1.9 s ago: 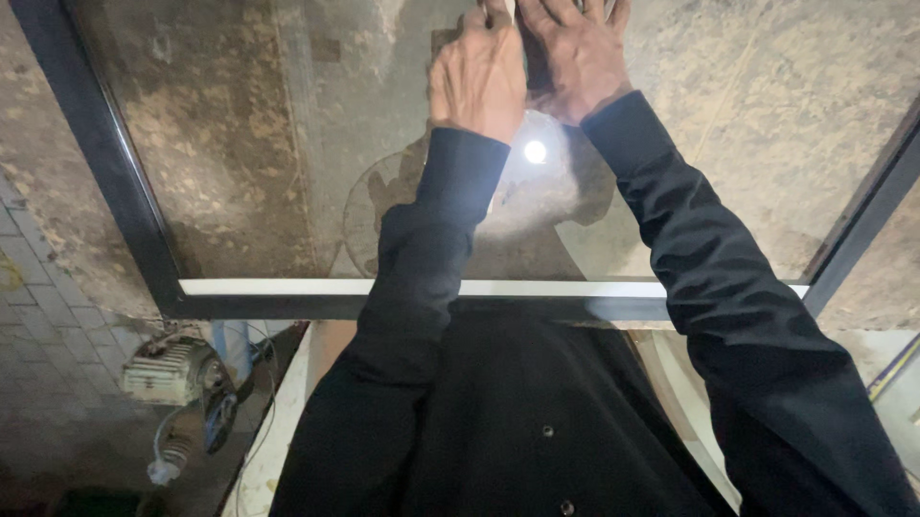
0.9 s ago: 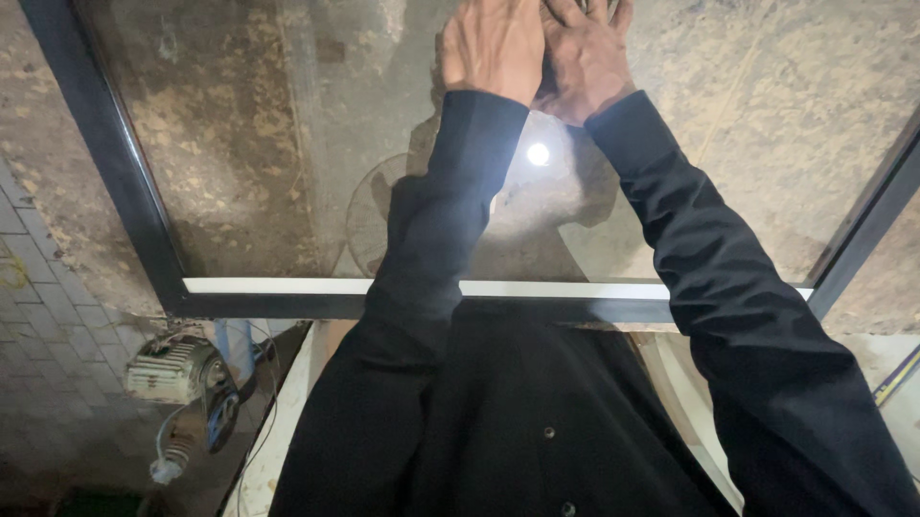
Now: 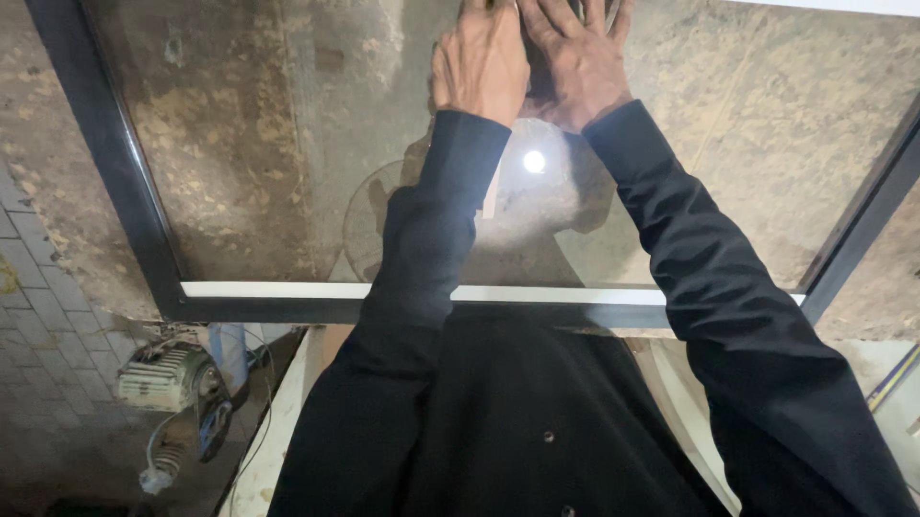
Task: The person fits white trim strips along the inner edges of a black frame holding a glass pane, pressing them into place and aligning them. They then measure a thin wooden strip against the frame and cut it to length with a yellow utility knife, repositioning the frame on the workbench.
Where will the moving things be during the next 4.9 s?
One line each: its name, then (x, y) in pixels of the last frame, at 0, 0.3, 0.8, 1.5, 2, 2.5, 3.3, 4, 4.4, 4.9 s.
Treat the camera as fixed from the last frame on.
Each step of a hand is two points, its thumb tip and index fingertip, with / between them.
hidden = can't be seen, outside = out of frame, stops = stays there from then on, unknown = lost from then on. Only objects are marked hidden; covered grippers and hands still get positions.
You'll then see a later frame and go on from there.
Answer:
thin wooden stick: (490, 198) (489, 205) (489, 204) (500, 82) outside hidden hidden hidden hidden hidden
short white trim strip: hidden hidden hidden outside outside outside outside outside outside (309, 95)
right hand: (512, 112)/outside (512, 111)/outside (518, 108)/outside (483, 122)/(535, 41) outside outside outside outside outside outside

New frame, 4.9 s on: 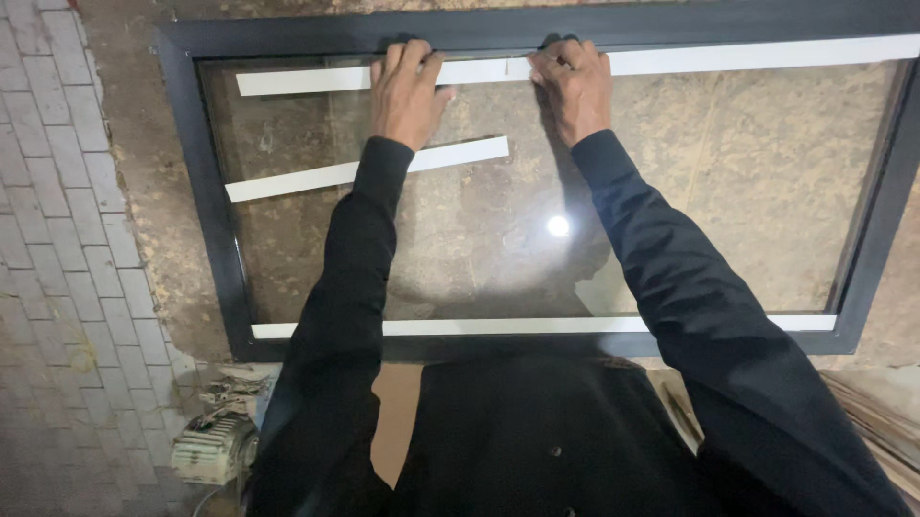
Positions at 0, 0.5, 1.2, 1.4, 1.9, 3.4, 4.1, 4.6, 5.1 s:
short white strip offcut: (371, 78) (370, 72) (370, 61) (371, 59) (374, 34) outside stops
long white strip offcut: (707, 57) (695, 63) (693, 61) (694, 60) (693, 62) (720, 47) (756, 127) (757, 148) outside
left hand: (452, 86)/(440, 50) (454, 71)/(440, 49) (452, 59)/(441, 37) (442, 52)/(444, 35) (435, 39)/(447, 19) unknown
right hand: (536, 70)/(527, 54) (539, 70)/(533, 57) (545, 76)/(533, 65) (545, 74)/(530, 61) (539, 77)/(527, 62) (542, 81)/(539, 71) (564, 153)/(569, 138) (576, 179)/(573, 155) outside

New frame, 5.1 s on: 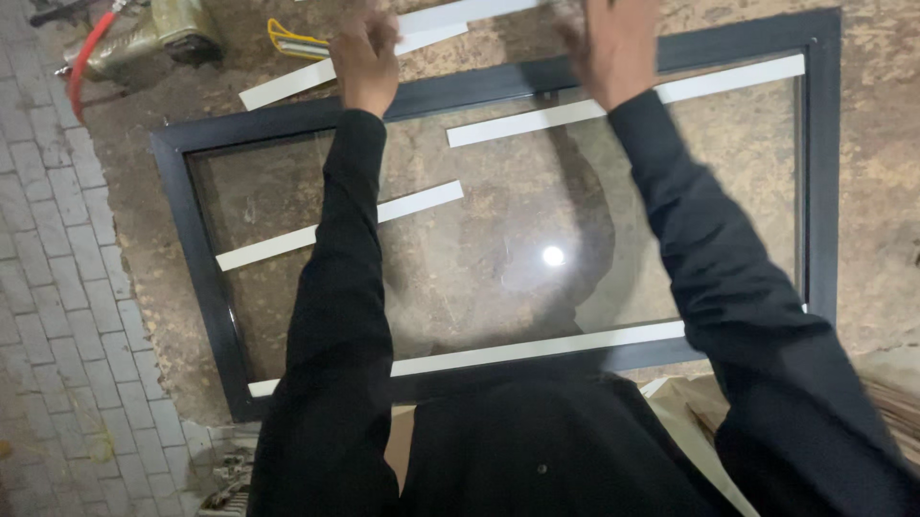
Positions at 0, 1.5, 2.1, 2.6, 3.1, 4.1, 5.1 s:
long white trim strip: (625, 102) (651, 159) (687, 183) (719, 188) (686, 183) (617, 172) (617, 93)
long white strip offcut: (510, 3) (406, 60) stops
left hand: (393, 17)/outside (452, 169)/(409, 125) (515, 182)/(489, 130) (503, 196)/(470, 147) (474, 137)/(420, 97) (477, 204)/(481, 191) (448, 110)/(444, 104)
right hand: (563, 48)/outside (565, 227)/(551, 211) (641, 267)/(618, 252) (664, 242)/(655, 238) (635, 259)/(610, 246) (554, 197)/(559, 185) (676, 91)/(728, 53)

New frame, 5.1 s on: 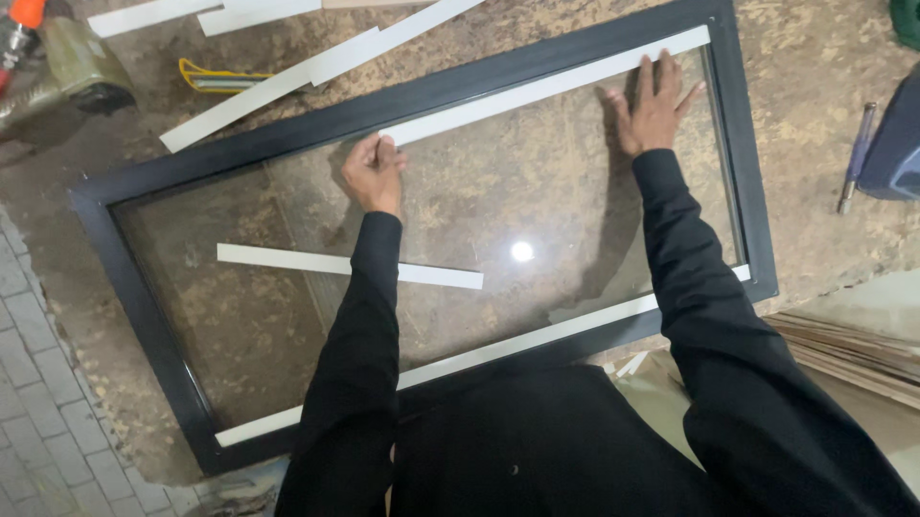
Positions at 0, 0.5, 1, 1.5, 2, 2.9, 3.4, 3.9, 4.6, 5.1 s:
short white trim strip: (346, 264) (354, 263) (357, 275) (390, 325) (267, 219) (265, 165) (250, 167) (265, 164) (258, 154) (258, 154)
left hand: (385, 124)/(380, 118) (414, 276)/(414, 255) (416, 268)/(408, 259) (429, 320)/(428, 305) (317, 197)/(316, 196) (342, 179)/(293, 147) (334, 169)/(283, 141) (247, 151)/(179, 145) (321, 187)/(284, 152) (347, 183)/(320, 149)
right hand: (603, 78)/(646, 36) (613, 69)/(659, 24) (484, 265)/(482, 230) (525, 300)/(530, 300) (457, 194)/(456, 141) (437, 160)/(449, 104) (438, 159)/(447, 100) (438, 166)/(441, 112) (578, 57)/(635, 13) (639, 46)/(684, 15)

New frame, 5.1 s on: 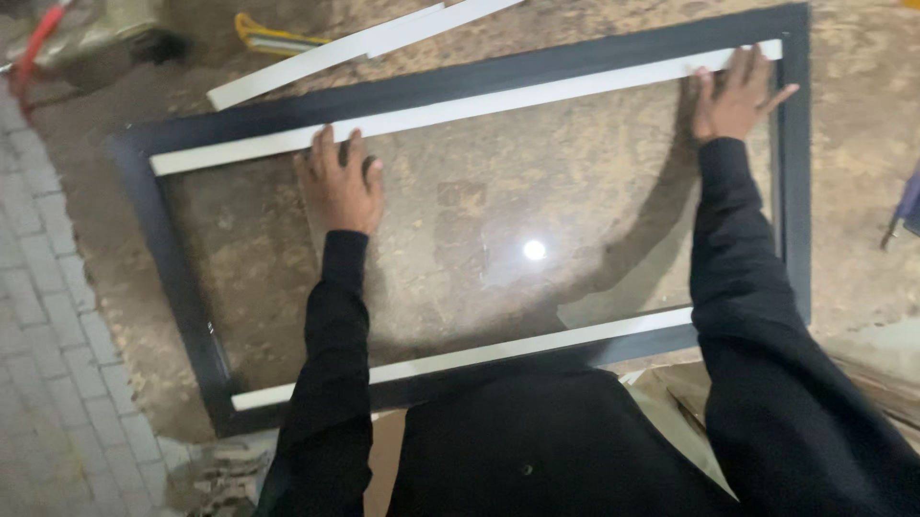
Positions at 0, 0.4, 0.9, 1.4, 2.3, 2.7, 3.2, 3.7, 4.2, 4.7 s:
left hand: (381, 162)/(359, 124) (386, 157)/(360, 121) (443, 202)/(410, 160) (723, 370)/(737, 332) (895, 185)/(895, 181) (845, 210)/(846, 205) (838, 198)/(836, 180) (841, 188)/(837, 166) (875, 200)/(855, 146) (825, 201)/(842, 160)
right hand: (698, 54)/(747, 27) (712, 56)/(762, 28) (741, 167)/(767, 137) outside/(917, 307) (875, 199)/outside (857, 209)/(879, 196) (861, 209)/(882, 195) (866, 209)/(892, 194) (866, 205)/outside (871, 206)/(891, 195)

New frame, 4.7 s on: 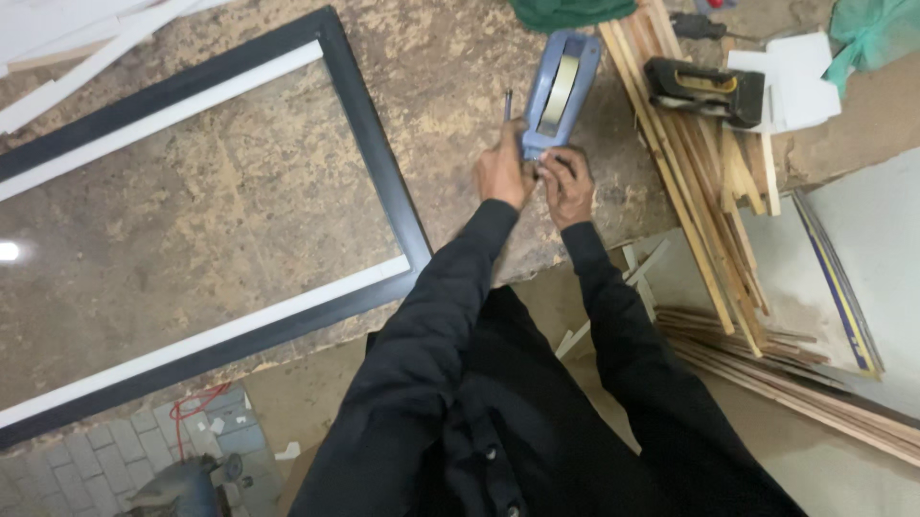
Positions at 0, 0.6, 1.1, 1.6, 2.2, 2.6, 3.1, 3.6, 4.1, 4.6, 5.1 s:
piece of clear tape: hidden (347, 258) hidden hidden (96, 164) (80, 164) (80, 184) (70, 178) (80, 178) outside outside
left hand: (523, 165)/(510, 124) (342, 264)/(306, 238) (113, 249)/(33, 222) (110, 173)/(45, 122) (110, 168)/(38, 119) (99, 168)/(21, 117) (118, 194)/(17, 142) (114, 185)/(4, 133) (121, 189)/(19, 132) (38, 234)/outside (11, 244)/outside
right hand: (541, 161)/(540, 146) (555, 167)/(578, 151) (213, 233)/(205, 210) (156, 183)/(185, 151) (152, 182)/(193, 159) (158, 183)/(197, 161) (160, 182)/(199, 160) (171, 184)/(220, 162) (165, 185)/(213, 163) stops

